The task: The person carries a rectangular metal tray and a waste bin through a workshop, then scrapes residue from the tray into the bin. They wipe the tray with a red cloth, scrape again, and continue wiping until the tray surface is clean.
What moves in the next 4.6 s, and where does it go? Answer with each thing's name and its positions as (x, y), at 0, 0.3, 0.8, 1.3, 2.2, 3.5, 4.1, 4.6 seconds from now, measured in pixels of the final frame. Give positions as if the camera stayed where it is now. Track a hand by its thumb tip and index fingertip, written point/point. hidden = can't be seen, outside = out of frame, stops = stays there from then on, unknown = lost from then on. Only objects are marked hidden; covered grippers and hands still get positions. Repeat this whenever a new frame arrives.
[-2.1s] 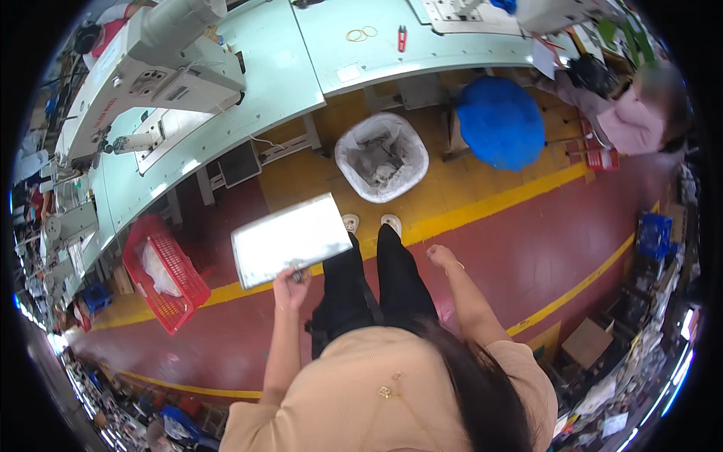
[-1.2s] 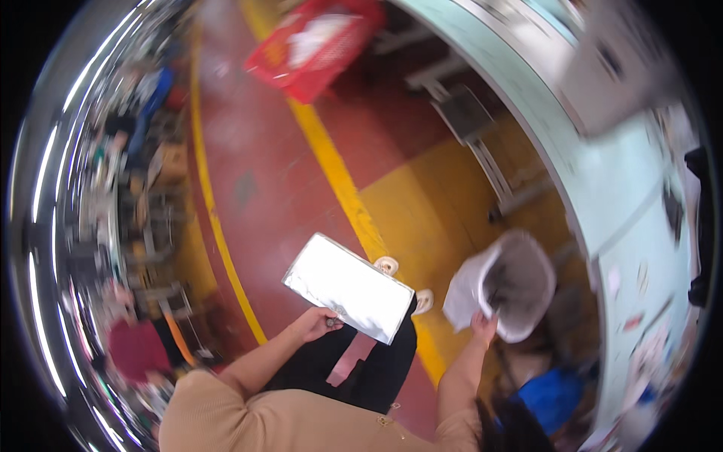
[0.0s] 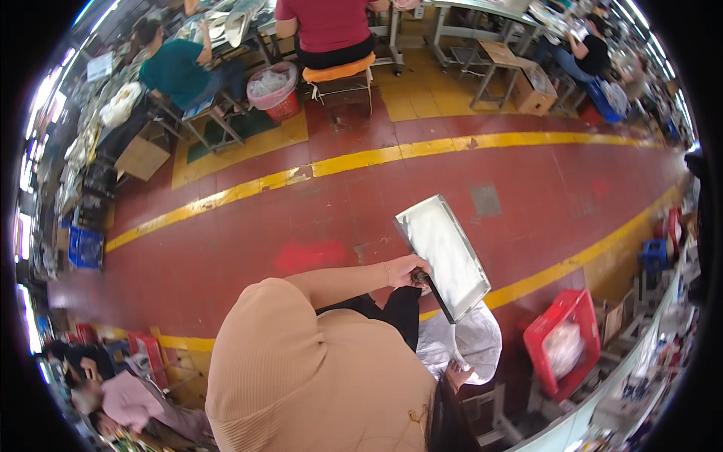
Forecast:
rectangular metal tray: (442, 257) (446, 259) (467, 271) (561, 232) (641, 274) (670, 155) (664, 112) (665, 109)
waste bin with white liner: (465, 342) (462, 327) (473, 320) (556, 289) (624, 314) (676, 178) (673, 132) (674, 119)
left hand: (429, 269)/(427, 271) (434, 274)/(433, 276) (450, 278)/(448, 283) (552, 248)/(549, 252) (641, 262)/(638, 267) (667, 147)/(666, 149) (662, 109)/(661, 110) (663, 105)/(663, 105)
right hand: (476, 364)/(463, 361) (479, 347)/(467, 343) (506, 355)/(493, 338) (580, 301)/(563, 293) (615, 315)/(600, 310) (669, 196)/(661, 195) (670, 146)/(664, 143) (672, 135)/(667, 130)

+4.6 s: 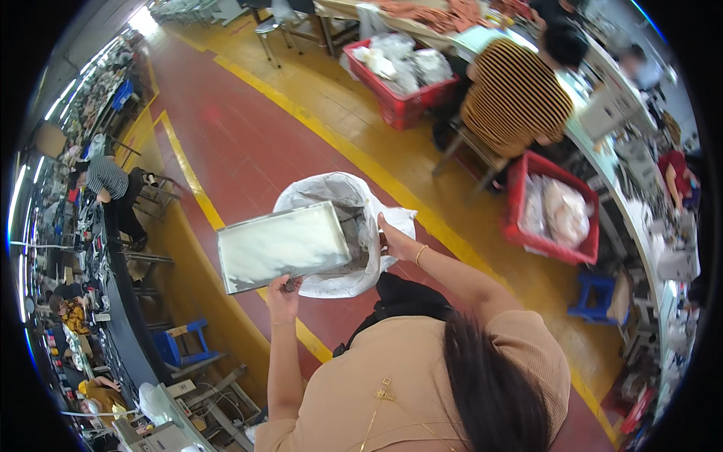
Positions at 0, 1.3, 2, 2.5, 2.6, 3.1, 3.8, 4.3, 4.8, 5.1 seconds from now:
rectangular metal tray: (284, 246) (174, 83) (177, 46) (194, 23) (198, 18) outside outside outside outside outside
waste bin with white liner: (333, 235) (207, 73) (201, 45) (209, 24) (212, 20) outside outside outside outside outside
left hand: (282, 277)/(283, 275) (176, 88)/(176, 88) (176, 50)/(177, 50) (193, 26)/(194, 26) (196, 21)/(197, 21) outside outside outside outside outside
right hand: (381, 212)/(364, 232) (222, 56)/(220, 67) (211, 33)/(209, 42) (216, 17)/(215, 24) (219, 13)/(216, 21) outside outside outside outside outside

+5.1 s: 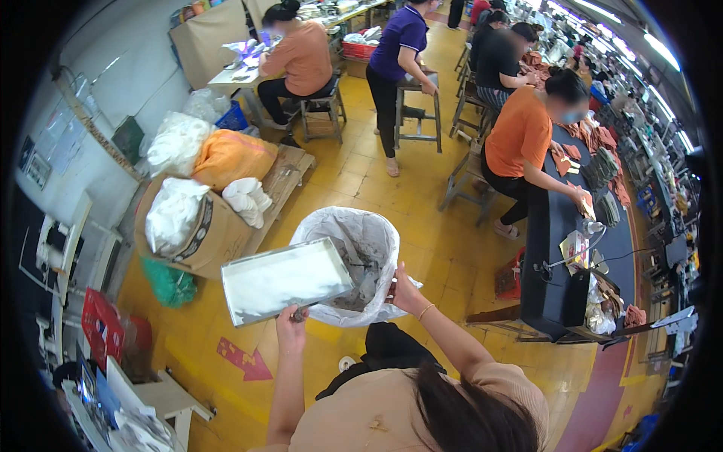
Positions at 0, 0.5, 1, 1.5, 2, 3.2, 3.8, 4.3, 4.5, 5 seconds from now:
rectangular metal tray: (286, 280) (313, 165) (359, 89) (384, 56) (398, 36) (420, 14) (420, 9) (428, 6) (430, 5) (433, 3)
waste bin with white liner: (348, 266) (353, 178) (385, 114) (405, 80) (416, 52) (431, 24) (431, 17) (436, 13) (438, 12) (441, 9)
left hand: (293, 307)/(292, 307) (313, 183)/(311, 183) (357, 100)/(357, 102) (382, 63)/(383, 64) (398, 40)/(398, 41) (419, 16)/(419, 16) (421, 10)/(421, 11) (429, 7)/(429, 7) stops
right hand: (401, 263)/(380, 272) (391, 179)/(372, 190) (415, 117)/(402, 124) (429, 81)/(417, 88) (435, 51)/(427, 58) (444, 24)/(437, 28) (442, 16)/(437, 20) (446, 13)/(442, 16) (448, 11)/(444, 15) (450, 8)/(446, 11)

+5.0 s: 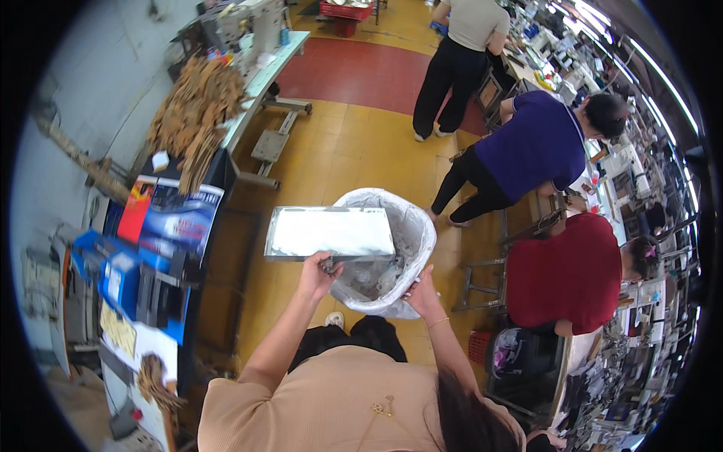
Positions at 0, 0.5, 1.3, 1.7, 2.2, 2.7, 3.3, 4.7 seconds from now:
rectangular metal tray: (330, 234) (355, 105) (356, 28) (324, 21) (282, 18) (242, 30) (198, 62) (143, 172)
waste bin with white liner: (380, 251) (390, 114) (375, 33) (345, 19) (298, 10) (250, 17) (196, 46) (126, 170)
left hand: (325, 253)/(329, 253) (350, 114)/(352, 116) (352, 31)/(354, 33) (327, 24)/(327, 25) (291, 18)/(290, 20) (250, 28)/(248, 31) (204, 58)/(203, 61) (146, 165)/(146, 167)
right hand: (431, 264)/(406, 266) (425, 125)/(404, 135) (397, 41)/(387, 48) (364, 21)/(357, 30) (312, 13)/(308, 22) (260, 20)/(259, 30) (198, 53)/(202, 61) (120, 182)/(132, 183)

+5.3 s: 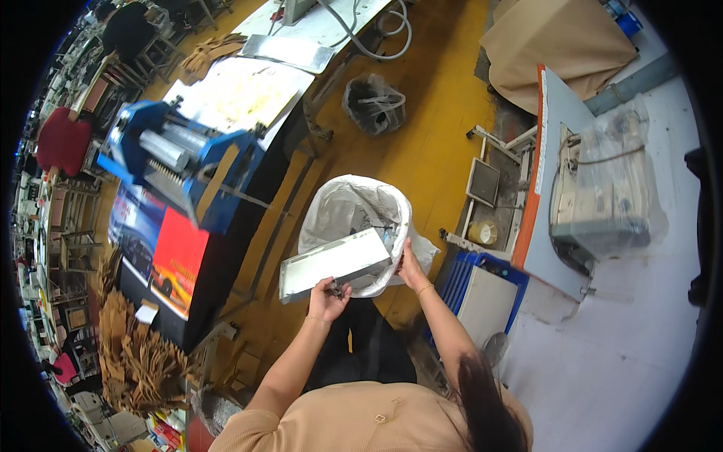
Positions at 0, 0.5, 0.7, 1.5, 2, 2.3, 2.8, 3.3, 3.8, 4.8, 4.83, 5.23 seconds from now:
rectangular metal tray: (334, 264) (352, 173) (344, 159) (362, 146) (373, 128) (361, 120) (356, 114) (364, 121) (378, 125) (366, 150) stops
waste bin with white liner: (357, 235) (376, 102) (369, 97) (355, 83) stops
left hand: (329, 277)/(333, 279) (351, 185)/(352, 187) (351, 173)/(350, 174) (381, 158)/(376, 160) (342, 157)/(355, 158) (333, 143)/(343, 150) (343, 131)/(337, 144) (344, 134)/(343, 148) (365, 140)/(358, 150) (358, 162)/(352, 169) (357, 162)/(352, 169) (349, 155)/(348, 165)
right hand: (407, 239)/(390, 244) (412, 153)/(397, 163) (403, 144)/(389, 154) (409, 149)/(394, 163) (410, 118)/(402, 124) (403, 106)/(394, 114) (399, 117)/(393, 111) (401, 131)/(398, 130) (396, 124)/(397, 124) (417, 38)/(417, 42) (416, 38)/(416, 42) (378, 128)/(374, 126)

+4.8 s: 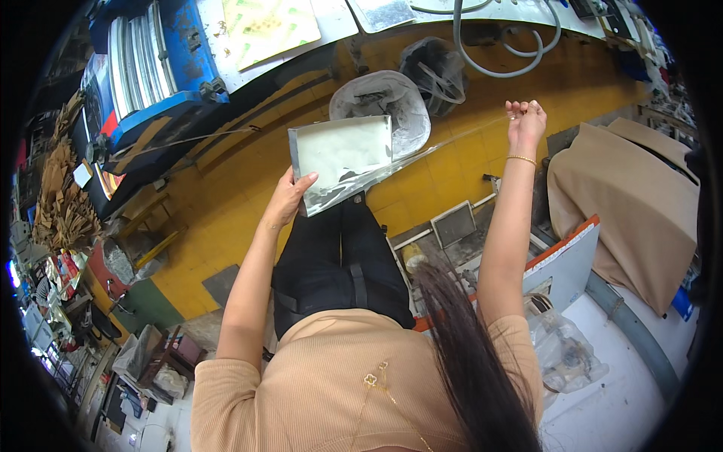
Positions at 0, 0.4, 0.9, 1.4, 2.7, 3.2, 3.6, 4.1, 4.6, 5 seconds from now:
rectangular metal tray: (342, 159) (342, 156) (351, 157) (348, 164) (334, 170) (310, 171) (305, 172) (309, 168) (315, 166) (324, 165)
strip of whitish residue: (443, 142) (417, 150) (377, 164) (329, 182) (419, 88) (403, 123) (395, 109) (402, 125) hidden hidden
left hand: (316, 173)/(315, 163) (313, 161)/(315, 155) (320, 163)/(322, 156) (319, 169)/(322, 162) (319, 168)/(318, 163) (289, 172)/(288, 170) (280, 178)/(282, 177) (276, 178)/(286, 176) (276, 180)/(287, 176) (291, 185)/(294, 175)
right hand: (525, 93)/(521, 96) (367, 157)/(366, 151) (347, 199)/(344, 199) (346, 163)/(345, 160) (445, 68)/(444, 65) (416, 115)/(419, 113) (403, 125)/(400, 122) (408, 122)/(411, 117) (403, 124)/(401, 124) (389, 145)/(391, 147)

